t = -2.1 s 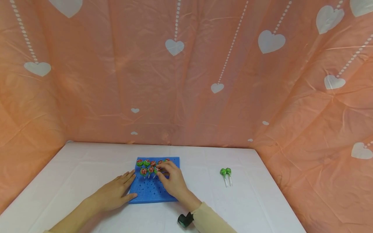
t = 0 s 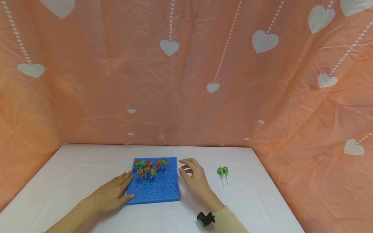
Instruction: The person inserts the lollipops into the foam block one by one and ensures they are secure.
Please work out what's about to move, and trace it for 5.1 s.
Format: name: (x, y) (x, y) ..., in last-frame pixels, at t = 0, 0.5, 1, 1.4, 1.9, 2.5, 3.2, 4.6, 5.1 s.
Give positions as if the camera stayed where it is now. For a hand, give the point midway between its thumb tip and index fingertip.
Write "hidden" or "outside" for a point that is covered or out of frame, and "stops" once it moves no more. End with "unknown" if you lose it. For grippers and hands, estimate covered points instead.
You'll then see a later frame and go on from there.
green and red wrapped lollipop: (220, 172) (220, 172) (220, 172) (220, 172) (220, 170) (220, 169) (217, 167) (189, 163) (179, 166)
right hand: (177, 165) (195, 165) (211, 164) (217, 167) (217, 170) (216, 171) (213, 168) (186, 164) (175, 167)

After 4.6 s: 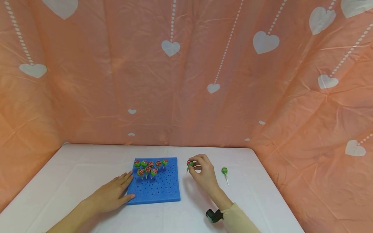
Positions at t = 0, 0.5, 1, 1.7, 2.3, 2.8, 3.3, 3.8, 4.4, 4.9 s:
green and red wrapped lollipop: (190, 164) (179, 167) (170, 168) (165, 170) (162, 171) stops
right hand: (187, 164) (176, 167) (166, 169) (161, 170) (158, 171) (158, 171) (159, 170) (166, 169) (185, 167) (201, 167)

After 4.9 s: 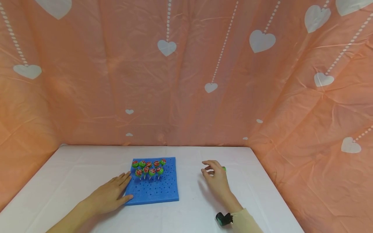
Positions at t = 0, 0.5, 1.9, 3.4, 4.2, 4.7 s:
green and red wrapped lollipop: (224, 170) (224, 170) (222, 169) (213, 160) (196, 159) (186, 161)
right hand: (199, 166) (213, 165) (220, 168) (210, 160) (193, 160) (182, 162)

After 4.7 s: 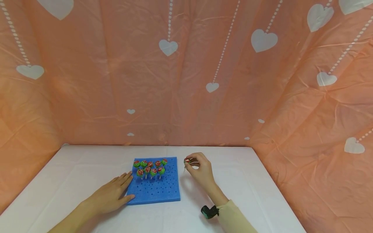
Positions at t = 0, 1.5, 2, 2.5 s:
green and red wrapped lollipop: (187, 161) (170, 167) stops
right hand: (184, 162) (166, 167) stops

